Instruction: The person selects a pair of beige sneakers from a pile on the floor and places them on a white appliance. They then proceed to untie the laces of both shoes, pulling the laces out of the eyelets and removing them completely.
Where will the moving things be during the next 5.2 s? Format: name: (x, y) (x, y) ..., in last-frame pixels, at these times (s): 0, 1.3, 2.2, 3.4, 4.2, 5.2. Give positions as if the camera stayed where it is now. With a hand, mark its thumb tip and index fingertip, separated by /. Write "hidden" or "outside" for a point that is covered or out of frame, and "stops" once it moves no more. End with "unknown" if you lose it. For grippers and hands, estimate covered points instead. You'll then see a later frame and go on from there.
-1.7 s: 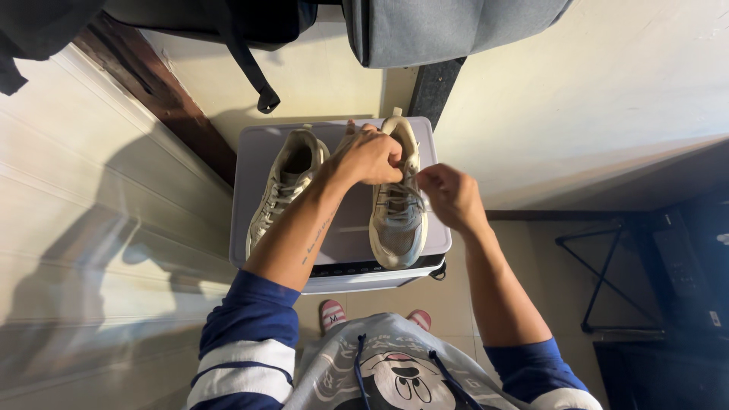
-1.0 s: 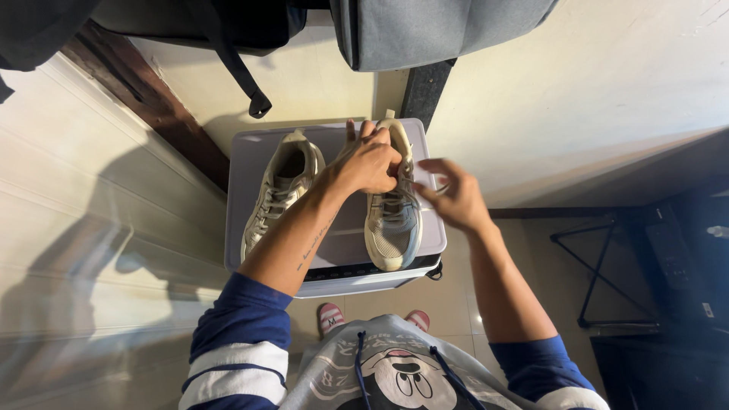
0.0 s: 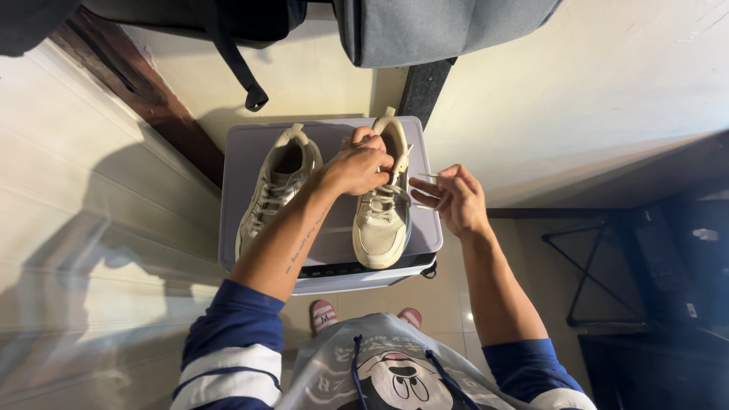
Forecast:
beige shoelace: (399, 191) (382, 194) (385, 185) (387, 203) (390, 200) (382, 200)
left hand: (389, 179)/(391, 173) (374, 158)/(376, 152) (385, 147)/(377, 145) (385, 185)/(364, 180) (375, 189)/(367, 185) (345, 186)/(348, 190)
right hand: (445, 177)/(442, 178) (384, 178)/(379, 171) (405, 172)/(399, 162) (400, 209)/(394, 201) (392, 181)/(389, 168) (390, 180)/(387, 170)

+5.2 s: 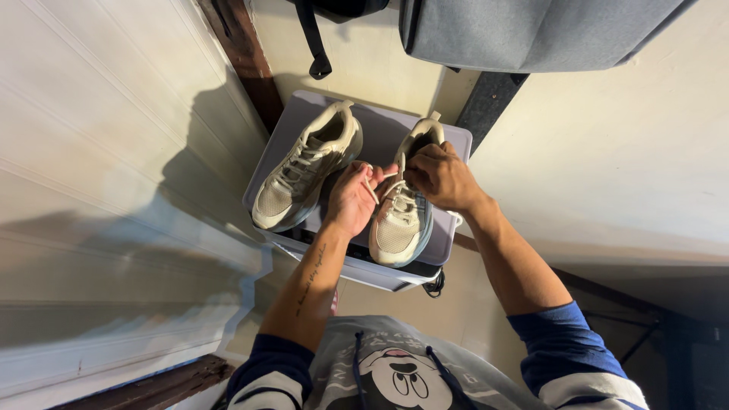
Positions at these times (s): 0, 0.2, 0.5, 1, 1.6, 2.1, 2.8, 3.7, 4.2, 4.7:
beige sneaker: (407, 196) (408, 195) (408, 195) (409, 195) (406, 193) (406, 193) (401, 192) (393, 190) stops
left hand: (365, 168)/(367, 173) (364, 162)/(369, 170) (393, 160)/(383, 163) (394, 178)/(391, 180) (390, 144)/(383, 149) (402, 126)/(388, 78) (412, 168)/(411, 159) (406, 157)/(407, 153) stops
right hand: (410, 178)/(410, 168) (408, 177)/(409, 168) (409, 176)/(412, 168) (412, 176)/(414, 169) (429, 167)/(423, 158) (428, 200)/(430, 186) (410, 195)/(413, 178) (398, 184)/(399, 176) (402, 195)/(412, 178) (409, 188)/(408, 177)

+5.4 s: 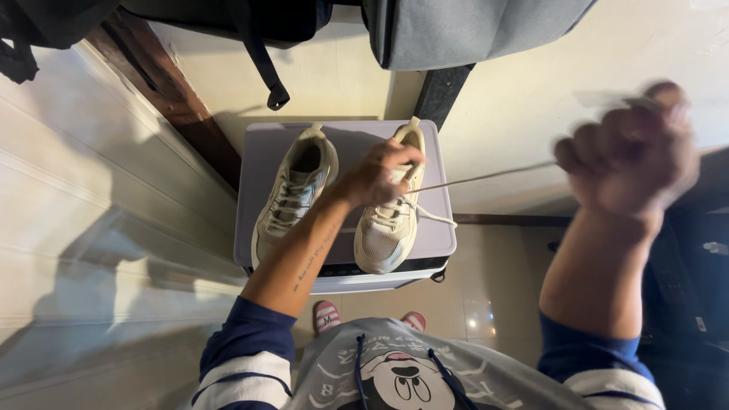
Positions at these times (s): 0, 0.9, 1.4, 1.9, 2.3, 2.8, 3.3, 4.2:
beige sneaker: (392, 202) (392, 201) (391, 202) (392, 202) (389, 195) (383, 195) (384, 198) (416, 194)
beige shoelace: (416, 194) (396, 204) (396, 204) (398, 201) (393, 192) (382, 186) (381, 191) (416, 203)
left hand: (405, 178)/(419, 162) (382, 185)/(388, 180) (383, 186)/(381, 183) (396, 190)/(388, 181) (393, 166)/(382, 167) (377, 125)/(382, 130) (383, 149)/(383, 152) (396, 185)/(395, 170)
right hand: (662, 110)/(637, 138) (413, 180)/(409, 165) (408, 173)/(411, 166) (407, 170)/(406, 163) (410, 168)/(410, 162) (397, 183)/(392, 173) (418, 115)/(409, 104) (428, 200)/(421, 192)

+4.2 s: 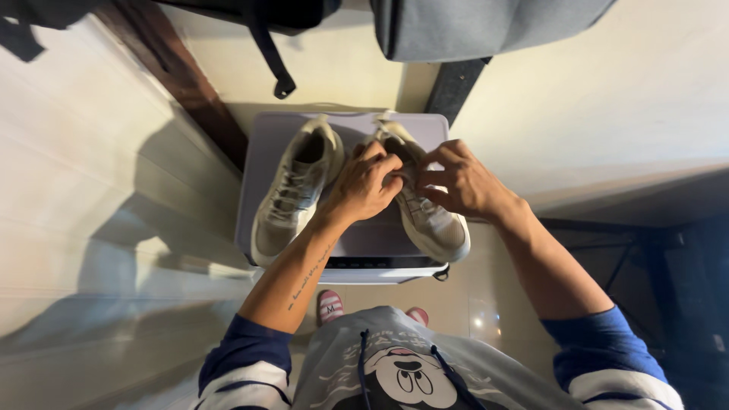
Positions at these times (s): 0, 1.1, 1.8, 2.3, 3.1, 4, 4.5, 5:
beige sneaker: (417, 191) (411, 192) (409, 195) (411, 208) (413, 205) (415, 211) stops
left hand: (397, 182)/(398, 166) (412, 191)/(415, 183) (411, 184)/(417, 184) (424, 140)/(434, 134) (410, 201)/(403, 201) (428, 173)/(422, 151) (418, 183)/(420, 160) (415, 173)/(406, 140)
right hand: (429, 198)/(422, 190) (449, 225)/(448, 213) (415, 214)/(418, 207) (425, 223)/(428, 215) (434, 259)/(436, 254) (429, 232)/(429, 230) (433, 226)/(428, 233) (415, 235)/(431, 213)

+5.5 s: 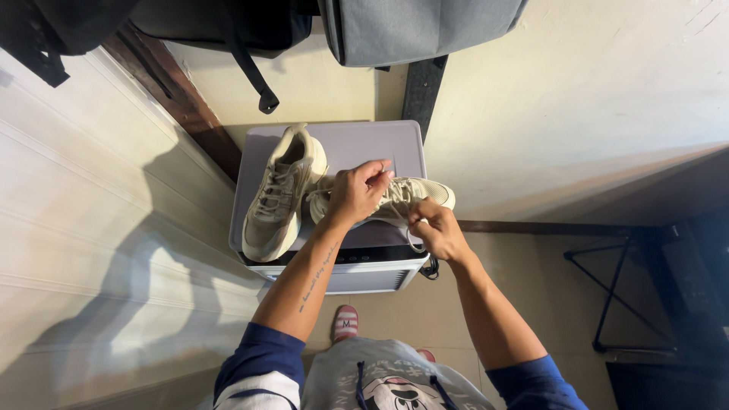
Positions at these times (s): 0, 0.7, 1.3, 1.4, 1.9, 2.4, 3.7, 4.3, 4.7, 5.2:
beige shoelace: (401, 196) (404, 201) (403, 201) (403, 201) (417, 210) (401, 196) (404, 191) (401, 194) (397, 183) (398, 186)
left hand: (392, 171)/(390, 158) (396, 182)/(384, 185) (391, 184)/(394, 181) (387, 181)/(392, 178) (370, 176)/(374, 166) (369, 183)/(375, 176) (374, 175)/(377, 176) (382, 186)/(371, 180) (374, 189)/(368, 190) (379, 192)/(364, 193)
right hand: (411, 223)/(410, 223) (399, 214)/(406, 213) (403, 216)/(405, 225) (406, 219)/(413, 230) (495, 125)/(490, 143) (388, 181)/(388, 177) (406, 160)/(405, 160) (393, 180)/(390, 172) (410, 143)/(406, 131) (399, 161)/(390, 160)

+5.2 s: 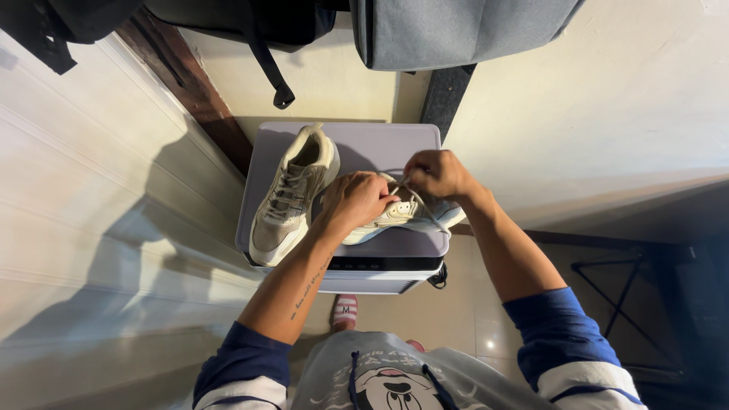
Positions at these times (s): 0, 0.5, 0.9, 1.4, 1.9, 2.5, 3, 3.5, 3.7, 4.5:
beige sneaker: (392, 211) (394, 210) (394, 209) (396, 208) (394, 209) (400, 209) (395, 211) (395, 211) (392, 211) (401, 196)
left hand: (396, 202)/(380, 201) (395, 194)/(385, 193) (397, 189)/(387, 189) (395, 187)/(393, 184) (396, 186)/(396, 184) (403, 193)/(402, 170) (421, 139)/(414, 148) (412, 184)/(421, 161) (395, 192)/(407, 188) (410, 173)/(429, 181)
right hand: (418, 169)/(409, 168) (409, 185)/(400, 178) (407, 167)/(405, 165) (405, 161)/(404, 158) (405, 169)/(406, 174) (432, 171)/(431, 168) (491, 147)/(490, 139) (417, 191)/(421, 183) (424, 189)/(430, 186) (433, 200)/(422, 202)

